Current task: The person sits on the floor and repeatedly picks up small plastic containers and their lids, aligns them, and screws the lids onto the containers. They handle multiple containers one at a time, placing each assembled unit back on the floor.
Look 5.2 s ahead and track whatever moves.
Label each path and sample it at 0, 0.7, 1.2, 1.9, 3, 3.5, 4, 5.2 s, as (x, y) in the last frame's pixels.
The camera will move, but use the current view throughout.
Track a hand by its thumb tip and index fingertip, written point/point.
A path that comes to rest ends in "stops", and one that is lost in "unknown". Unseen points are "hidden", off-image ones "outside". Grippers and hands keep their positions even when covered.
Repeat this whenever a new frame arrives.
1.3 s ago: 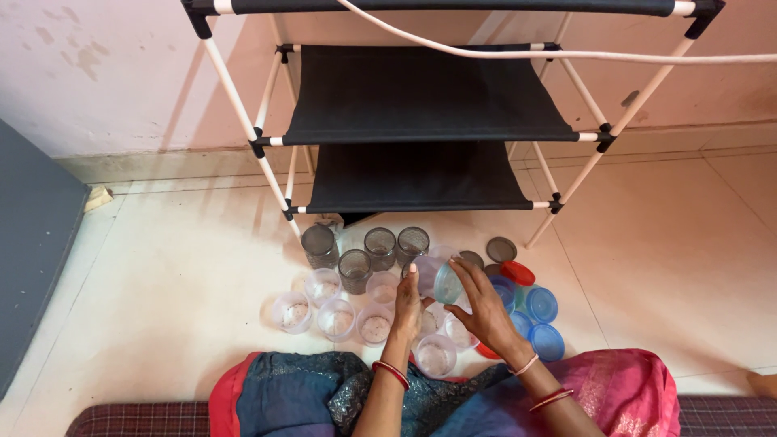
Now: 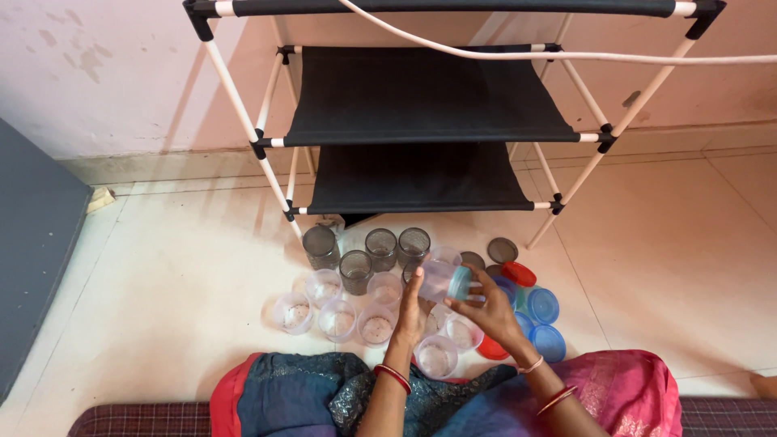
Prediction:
right hand: (447, 305)/(464, 264) (446, 305)/(470, 272) (443, 312)/(459, 265) (449, 315)/(444, 272) (447, 303)/(470, 266) (446, 309)/(465, 266) stops

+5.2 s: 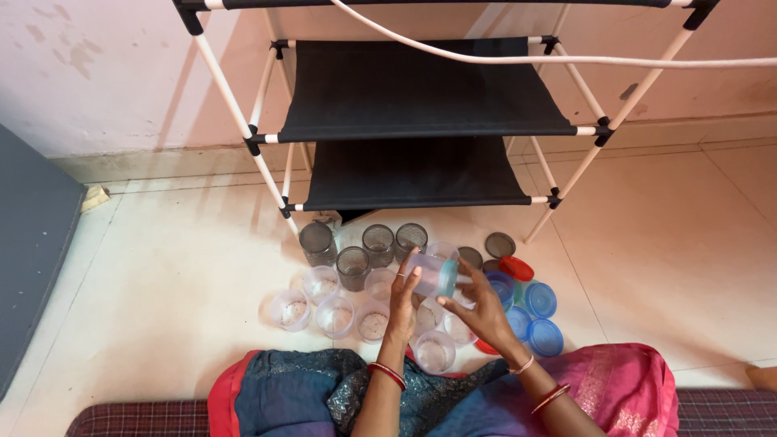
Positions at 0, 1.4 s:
right hand: (439, 302)/(461, 258) (442, 312)/(441, 270)

